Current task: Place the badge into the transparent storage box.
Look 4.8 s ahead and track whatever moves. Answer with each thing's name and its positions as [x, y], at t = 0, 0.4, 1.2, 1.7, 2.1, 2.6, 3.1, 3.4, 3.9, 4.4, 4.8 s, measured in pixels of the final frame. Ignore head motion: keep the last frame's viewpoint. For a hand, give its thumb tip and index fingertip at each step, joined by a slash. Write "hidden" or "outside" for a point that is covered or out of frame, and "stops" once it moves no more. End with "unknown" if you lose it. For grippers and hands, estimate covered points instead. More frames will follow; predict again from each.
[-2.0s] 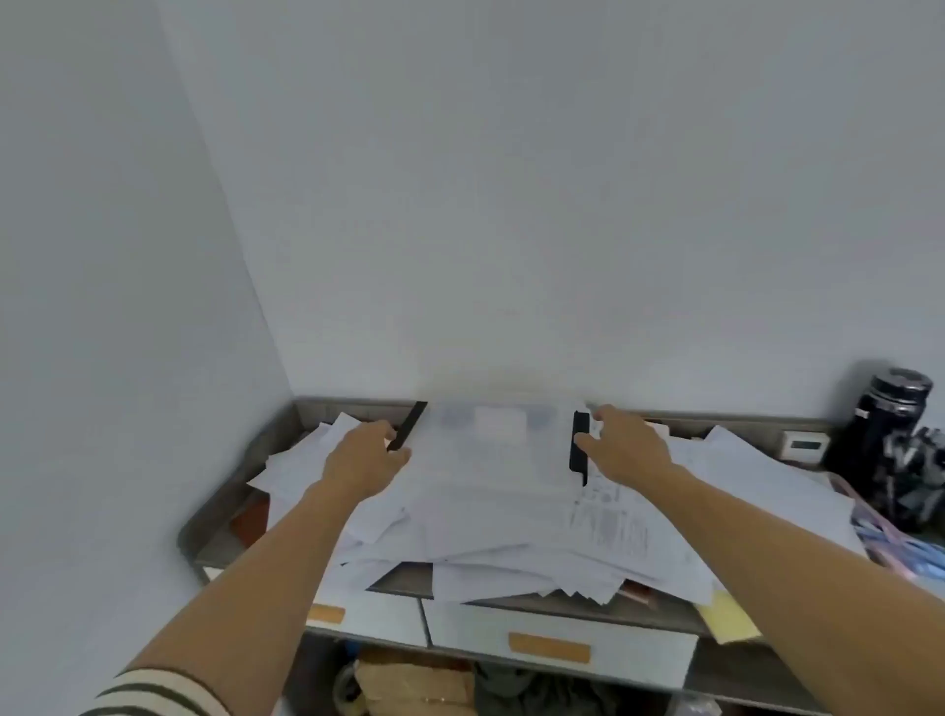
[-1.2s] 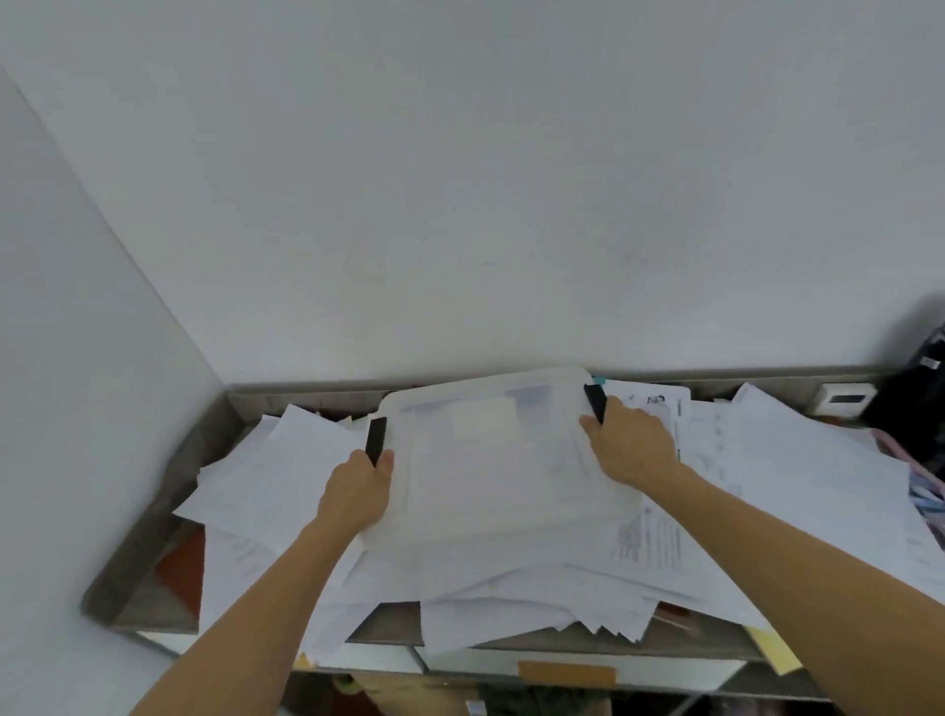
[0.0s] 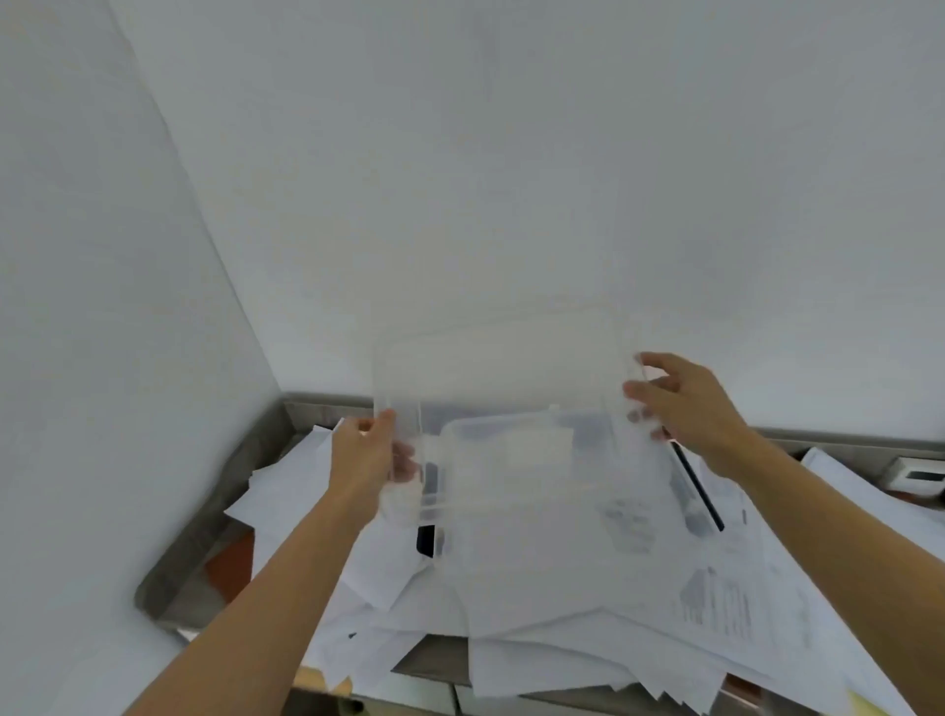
transparent box lid: [512, 409] [346, 453] [308, 525] [326, 518] stops
badge with light blue lanyard: hidden hidden hidden hidden hidden outside outside outside outside [903, 568] [885, 472]
left hand: [389, 412]/[390, 432] [254, 507]/[259, 517] [280, 576]/[267, 569] [370, 410]/[360, 410] [639, 436]/[627, 421] outside outside outside outside [932, 535]/[941, 540] [890, 449]/[924, 433]
right hand: [625, 383]/[632, 359] [450, 408]/[460, 384] [403, 477]/[405, 471] [463, 384]/[460, 371] [767, 467]/[757, 448] outside outside outside outside outside outside

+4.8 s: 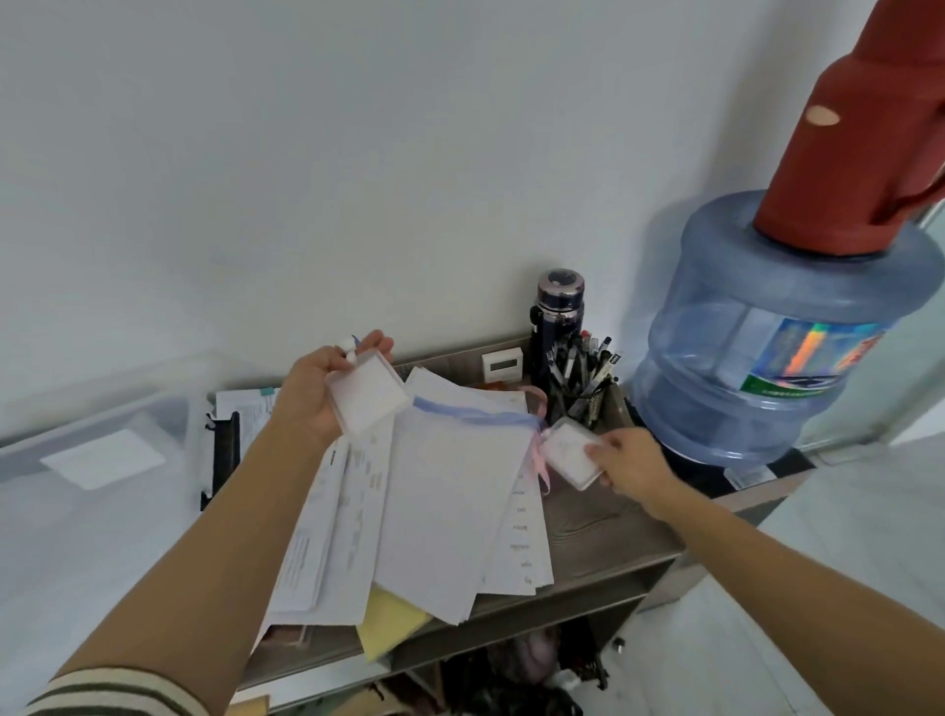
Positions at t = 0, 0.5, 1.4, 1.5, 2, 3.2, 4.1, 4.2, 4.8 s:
badge with light blue lanyard: [368, 394] [481, 500] [460, 445] [446, 414] [252, 347] [152, 517] [159, 563] [159, 560] hidden
badge with pink lanyard: [571, 453] [557, 376] [469, 430] [449, 409] [205, 353] [129, 513] [137, 558] [137, 556] hidden
left hand: [355, 374]/[362, 354] [479, 443]/[492, 449] [369, 367]/[369, 393] [299, 342]/[304, 372] outside outside outside outside [79, 387]/[95, 367]
right hand: [592, 451]/[594, 457] [591, 369]/[585, 386] [501, 427]/[505, 441] [481, 399]/[488, 409] [308, 318]/[309, 330] [142, 477]/[141, 465] [221, 521]/[216, 517] [217, 519]/[212, 511] [251, 401]/[272, 392]

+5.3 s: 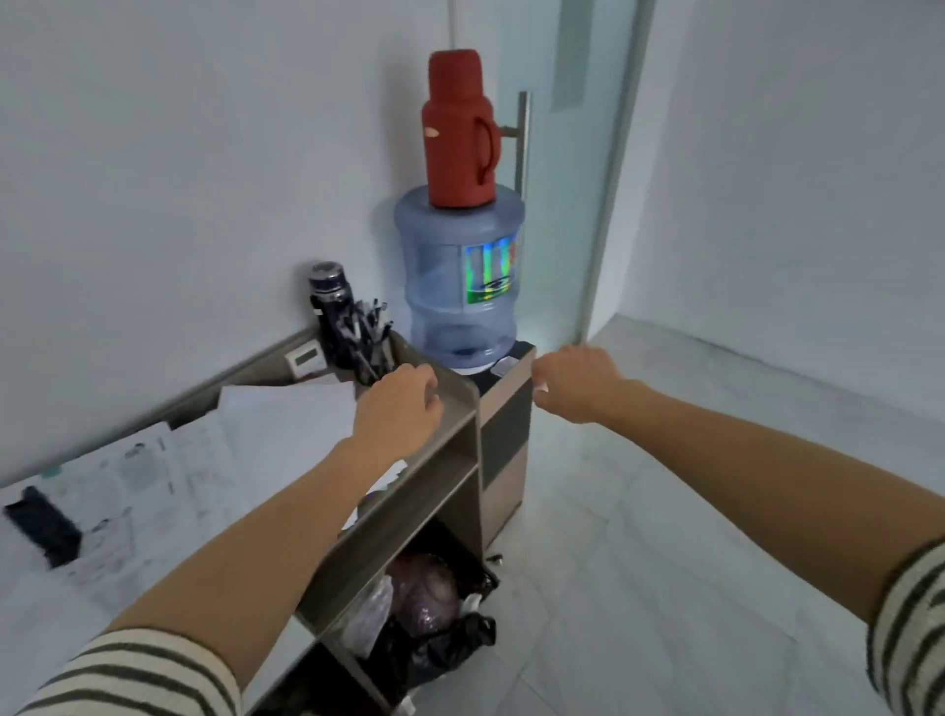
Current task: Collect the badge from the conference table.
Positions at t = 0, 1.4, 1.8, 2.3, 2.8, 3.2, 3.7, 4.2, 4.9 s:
left hand: [434, 391]/[433, 384] outside outside outside outside outside outside outside unknown
right hand: [536, 389]/[538, 383] outside outside outside outside outside outside outside unknown

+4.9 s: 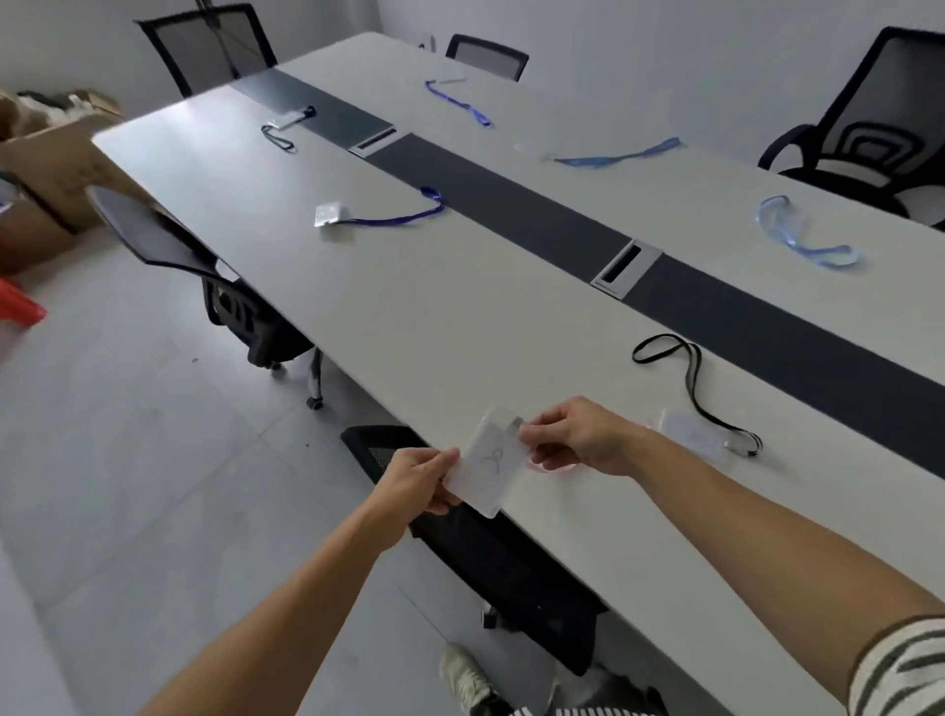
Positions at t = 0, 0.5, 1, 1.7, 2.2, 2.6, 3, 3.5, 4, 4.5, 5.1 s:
badge with pink lanyard: [489, 461] [485, 489] [518, 515] [507, 491] [337, 475] [80, 539] [11, 475] [3, 304] [90, 212] [132, 202] [108, 203]
badge with black lanyard: [694, 437] [694, 437] [675, 430] [553, 328] [368, 474] [104, 525] [31, 460] [22, 303] [104, 213] [145, 205] [119, 206]
badge with dark blue lanyard: [328, 214] [328, 214] [328, 214] [328, 214] [328, 214] [328, 214] [328, 214] [328, 214] [328, 214] [330, 217] [262, 163]
left hand: [455, 451]/[467, 471] [490, 492]/[506, 479] [529, 458]/[553, 481] [491, 426]/[526, 442] [295, 417]/[341, 415] [12, 467]/[40, 484] outside outside [63, 163]/[50, 177] [127, 161]/[111, 168] [95, 164]/[86, 171]
right hand: [519, 436]/[522, 445] [598, 446]/[600, 452] [689, 434]/[680, 425] [579, 319]/[580, 322] [409, 467]/[399, 461] [152, 528]/[123, 519] [36, 437]/[66, 458] [36, 293]/[51, 305] [250, 220]/[253, 227] [329, 199]/[349, 200] [256, 142]/[261, 145]

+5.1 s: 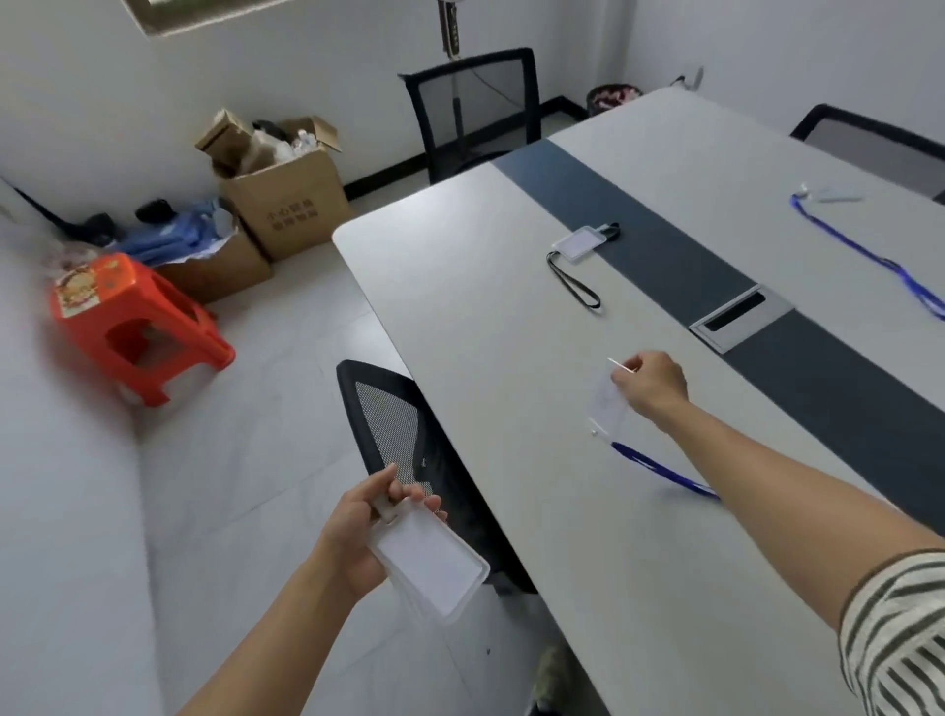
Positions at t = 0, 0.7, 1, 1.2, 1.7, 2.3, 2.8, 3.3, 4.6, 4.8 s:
badge with pink lanyard: [421, 570] [89, 649] [43, 598] [46, 539] [45, 389] [141, 243] [288, 181] [354, 174] [284, 119] [257, 107]
badge with black lanyard: [431, 559] [101, 623] [48, 573] [53, 526] [51, 383] [147, 240] [295, 181] [361, 176] [290, 118] [263, 106]
badge with dark blue lanyard: [610, 399] [87, 375] [7, 478] [65, 473] [72, 377] [159, 239] [310, 191] [373, 190] [304, 127] [276, 113]
badge with black lanyard: [580, 244] [580, 244] [580, 244] [580, 244] [580, 244] [580, 244] [580, 244] [579, 243] [361, 56] [286, 48]
left hand: [405, 469]/[396, 501] [13, 551]/[67, 554] outside/[1, 506] outside outside [136, 187]/[132, 192] [303, 138]/[292, 141] [390, 144]/[377, 144] [302, 82]/[302, 87] [261, 57]/[282, 77]
right hand: [616, 370]/[621, 375] [74, 380]/[99, 363] outside/[3, 454] [34, 457]/[52, 450] [54, 365]/[69, 385] [146, 221]/[146, 244] [439, 212]/[434, 224] [552, 232]/[560, 241] [340, 32]/[340, 35] [268, 20]/[272, 22]

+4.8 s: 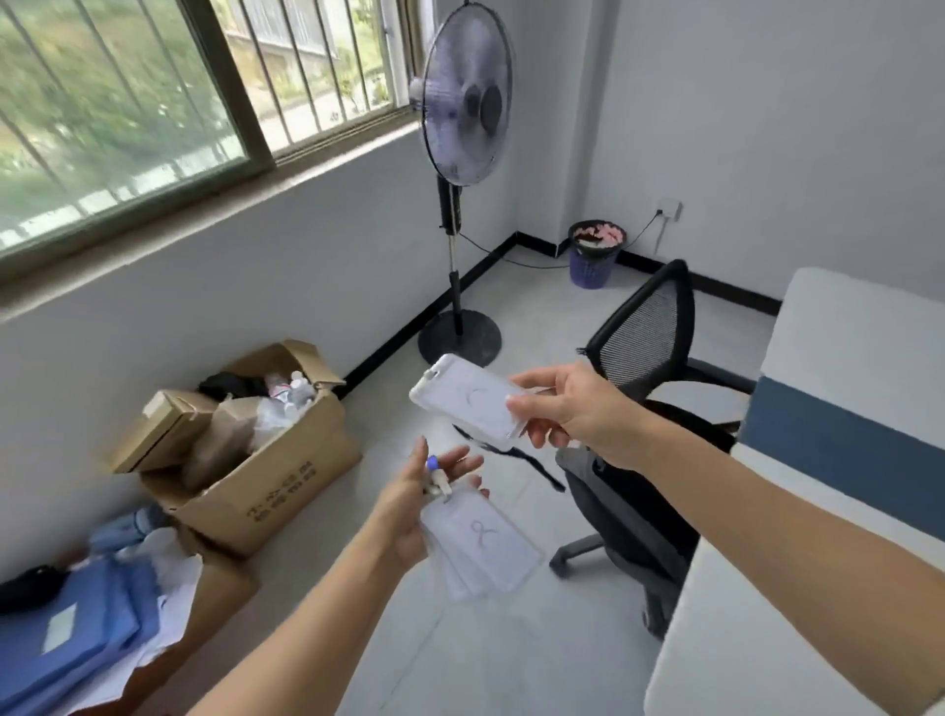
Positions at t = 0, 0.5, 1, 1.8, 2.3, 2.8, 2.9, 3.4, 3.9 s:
badge with pink lanyard: [461, 557] [380, 419] [421, 277] [554, 174] [659, 140] [759, 125] [785, 122] [919, 119] outside
badge with black lanyard: [474, 549] [388, 412] [426, 273] [559, 173] [664, 140] [762, 125] [787, 121] [923, 119] outside
badge with dark blue lanyard: [484, 537] [395, 405] [430, 269] [564, 171] [669, 139] [765, 124] [790, 121] [927, 119] outside
badge with black lanyard: [472, 400] [399, 403] [435, 282] [571, 190] [671, 164] [765, 149] [788, 148] [923, 143] outside
left hand: [430, 435]/[473, 458] [351, 343]/[361, 361] [413, 230]/[429, 240] [576, 146]/[576, 147] [686, 111]/[686, 118] [783, 101]/[775, 102] [812, 98]/[804, 100] outside outside
right hand: [506, 404]/[500, 396] [407, 397]/[425, 396] [455, 277]/[444, 282] [574, 179]/[575, 183] [683, 136]/[669, 153] [768, 125]/[766, 130] [791, 123]/[786, 131] [936, 118]/[925, 125] outside

